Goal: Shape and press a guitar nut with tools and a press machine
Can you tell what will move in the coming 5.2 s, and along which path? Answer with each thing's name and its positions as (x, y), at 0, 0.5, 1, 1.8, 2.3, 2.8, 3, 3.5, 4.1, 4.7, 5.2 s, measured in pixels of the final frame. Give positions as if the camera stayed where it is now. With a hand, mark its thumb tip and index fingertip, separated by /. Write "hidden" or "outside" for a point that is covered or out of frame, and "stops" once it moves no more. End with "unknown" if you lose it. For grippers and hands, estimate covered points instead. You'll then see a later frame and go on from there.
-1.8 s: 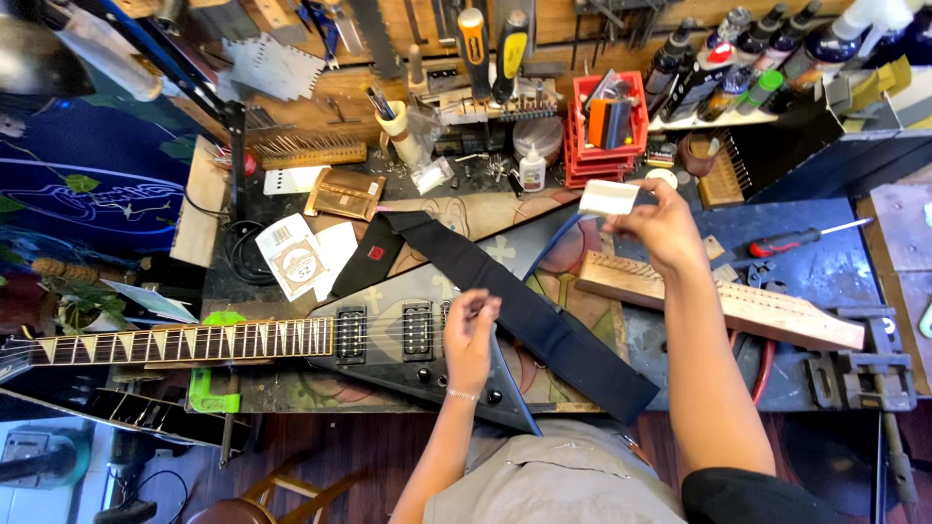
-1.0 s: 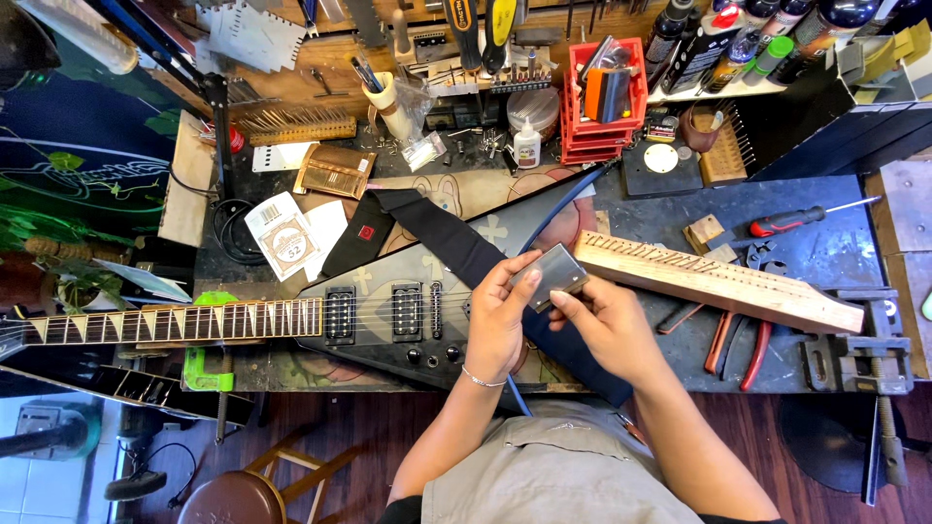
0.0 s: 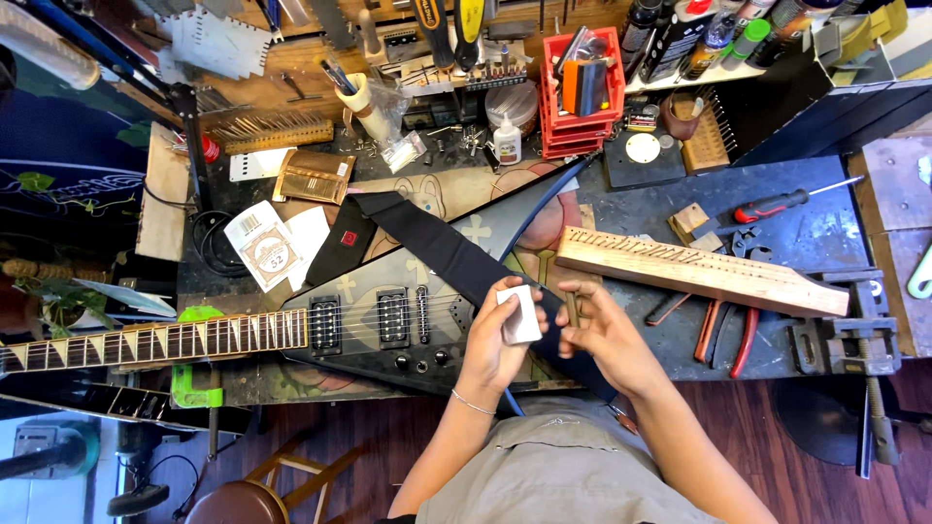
silver metal caul holder block: (518, 314) (548, 302) (554, 303) (535, 327) (534, 327) (522, 328) (522, 326) (520, 325) (503, 327) (520, 324) (519, 331)
brass radius insert strip: (572, 310) hidden hidden (535, 323) (538, 320) (525, 317) (525, 317) (523, 312) (505, 316) (513, 299) hidden
bunch of brass insert strips: hidden hidden hidden hidden hidden hidden hidden hidden (560, 156) (557, 278) (556, 278)
left hand: (517, 297)/(520, 283) (539, 298)/(536, 274) (545, 303)/(547, 271) (561, 329)/(552, 319) (539, 331)/(527, 320) (528, 327)/(515, 320) (528, 326)/(514, 319) (526, 322)/(513, 315) (514, 320)/(499, 286) (540, 293)/(536, 284) (530, 294)/(528, 292)
right hand: (562, 332)/(560, 288) (544, 335)/(563, 292) (554, 325)/(570, 295) (549, 319)/(545, 309) (576, 184)/(564, 132) (578, 156)/(582, 153) (575, 154)/(579, 157) (564, 151)/(572, 150) (576, 151)/(574, 142) (569, 261)/(557, 247) (585, 289)/(588, 275)

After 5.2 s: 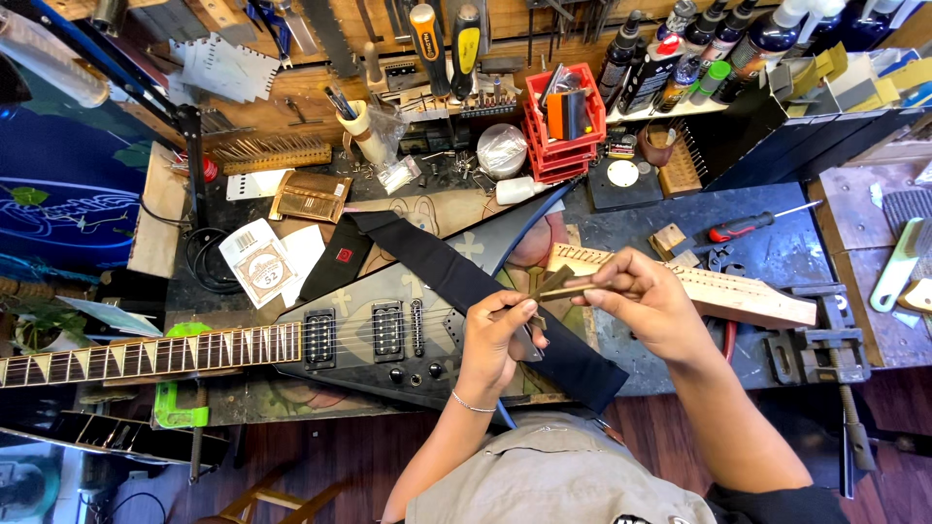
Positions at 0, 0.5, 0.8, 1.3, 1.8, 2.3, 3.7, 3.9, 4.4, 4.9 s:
silver metal caul holder block: (524, 341) (521, 343) (525, 346) (522, 344) (532, 362) (524, 400) (511, 391) (512, 390) (500, 376) (513, 359)
bunch of brass insert strips: (561, 287) (557, 295) (552, 300) (547, 297) (543, 327) (542, 360) (514, 344) (518, 343) (502, 329) (518, 311)
brass radius insert strip: hidden hidden hidden hidden hidden hidden hidden hidden (589, 185) (547, 280)
left hand: (534, 304)/(532, 303) (522, 306)/(521, 307) (530, 310)/(529, 311) (521, 303)/(519, 311) (549, 337)/(536, 339) (542, 368)/(540, 382) (514, 355)/(527, 357) (517, 352)/(530, 354) (503, 339)/(512, 344) (519, 321)/(525, 322)
right hand: (589, 295)/(592, 282) (589, 324)/(595, 324) (575, 330)/(572, 333) (566, 331)/(561, 280) (575, 317)/(575, 268) (581, 235)/(566, 227) (561, 176)/(569, 171) (564, 169)/(555, 166) (598, 182)/(614, 171) (580, 273)/(575, 248)

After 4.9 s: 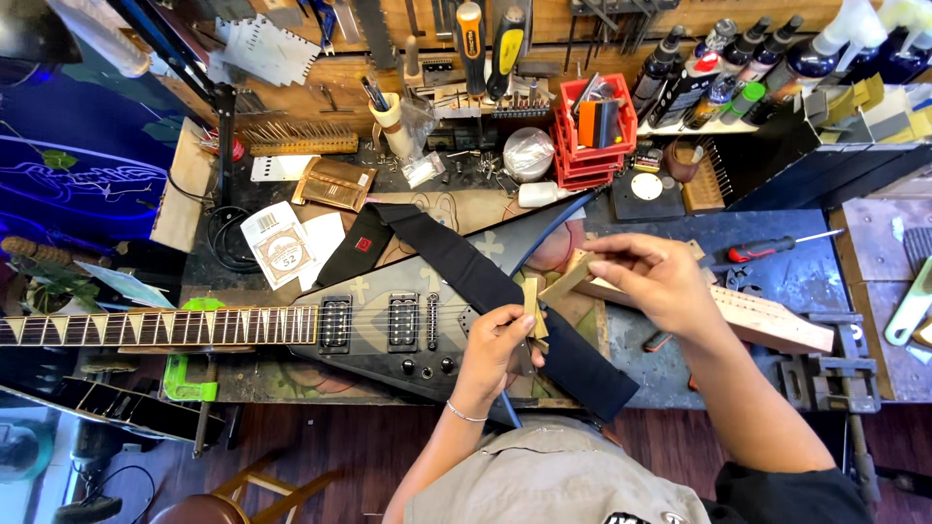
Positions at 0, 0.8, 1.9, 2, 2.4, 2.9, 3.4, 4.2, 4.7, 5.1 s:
silver metal caul holder block: (524, 354) (523, 345) (508, 352) (510, 351) (508, 349) (521, 346) (530, 349) (541, 356) (585, 370) (594, 364)
bunch of brass insert strips: (533, 307) (518, 306) (496, 311) (498, 308) (494, 307) (512, 305) (524, 308) (533, 309) (578, 330) (596, 324)
brass radius insert strip: (568, 277) (527, 303) hidden hidden hidden hidden hidden hidden hidden hidden
brass radius insert strip: hidden hidden hidden hidden (602, 171) (597, 239) (559, 283) hidden hidden hidden
left hand: (534, 317)/(539, 319) (524, 313)/(528, 317) (505, 314)/(508, 320) (505, 314)/(507, 318) (501, 313)/(503, 316) (520, 310)/(522, 313) (534, 312)/(535, 313) (546, 310)/(548, 311) (588, 326)/(585, 345) (592, 317)/(590, 342)
right hand: (601, 272)/(598, 247) (593, 265)/(593, 254) (587, 183)/(577, 176) (583, 185)/(579, 177) (606, 183)/(603, 173) (615, 235)/(619, 213) (580, 275)/(581, 260) (552, 336)/(557, 336) (612, 360)/(614, 341) (636, 365)/(620, 329)

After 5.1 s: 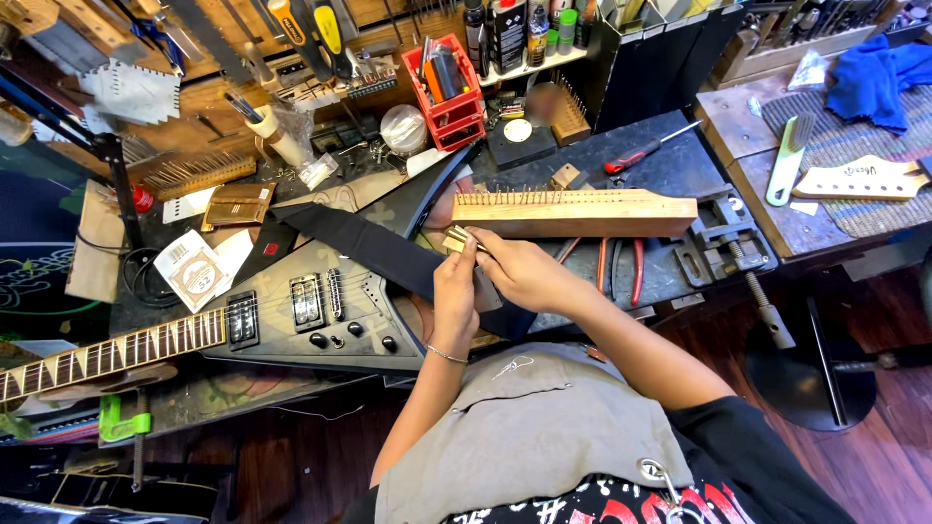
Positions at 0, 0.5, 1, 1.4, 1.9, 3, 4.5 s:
silver metal caul holder block: (485, 288) (491, 282) (468, 284) (437, 302) (419, 297) (418, 259) hidden
brass radius insert strip: hidden hidden hidden (442, 282) (423, 276) (389, 217) (354, 231)
bunch of brass insert strips: (459, 240) (479, 232) (489, 196) (491, 136) hidden hidden hidden
left hand: (469, 243)/(476, 269) (482, 232)/(496, 262) (465, 242)/(474, 228) (425, 268)/(435, 259) (406, 267)/(414, 260) (374, 224)/(376, 210) (356, 247)/(343, 227)
right hand: (480, 253)/(467, 229) (494, 250)/(472, 227) (503, 209)/(489, 194) (491, 141)/(490, 141) (466, 128)/(473, 118) (423, 272)/(415, 260) (467, 117)/(477, 116)

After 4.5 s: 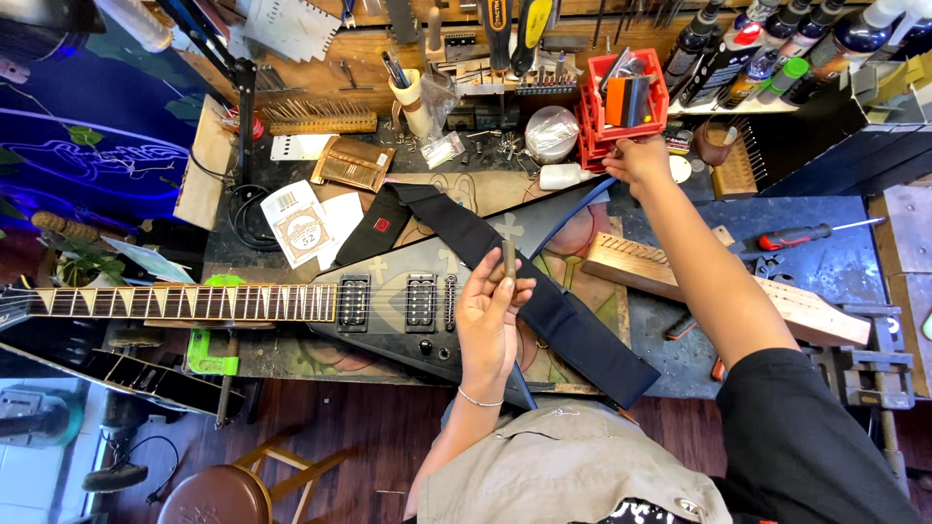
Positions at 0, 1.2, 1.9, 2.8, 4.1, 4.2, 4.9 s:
brass radius insert strip: (508, 262) (506, 301) (424, 328) (281, 288) (333, 254) stops
left hand: (509, 281)/(495, 251) (518, 299)/(497, 283) (435, 321)/(429, 324) (295, 276)/(288, 269) (337, 238)/(333, 238) stops
right hand: (621, 137)/(629, 135) (532, 298)/(525, 295) (457, 312)/(468, 313) outside outside outside outside

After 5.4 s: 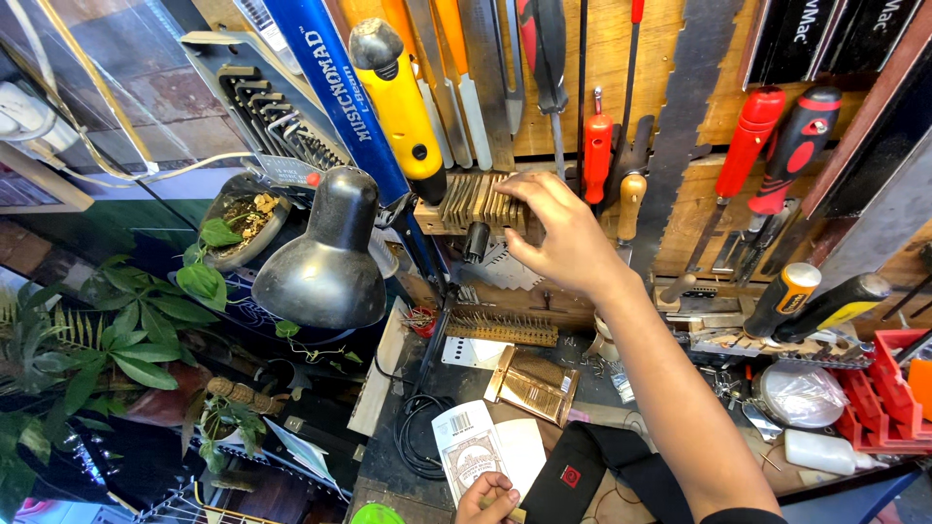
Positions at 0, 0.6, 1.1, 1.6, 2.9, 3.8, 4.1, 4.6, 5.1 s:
brass radius insert strip: (507, 511) (511, 510) (512, 509) (510, 507) (512, 508) (514, 506) (510, 505) (441, 497) outside
brass radius insert strip: hidden hidden hidden hidden hidden hidden (490, 233) (503, 429) (492, 482)
left hand: (517, 494)/(509, 491) (519, 490)/(511, 489) (520, 490)/(512, 489) (519, 489)/(511, 486) (520, 490)/(511, 488) (524, 487)/(516, 485) (518, 485)/(511, 485) (469, 490)/(492, 454) (476, 476)/(500, 490)
right hand: (511, 230)/(497, 189) (507, 229)/(504, 206) (515, 229)/(512, 196) (496, 231)/(494, 204) (489, 225)/(485, 209) (482, 213)/(480, 199) (510, 230)/(505, 217) (535, 424)/(524, 395) outside/(460, 485)

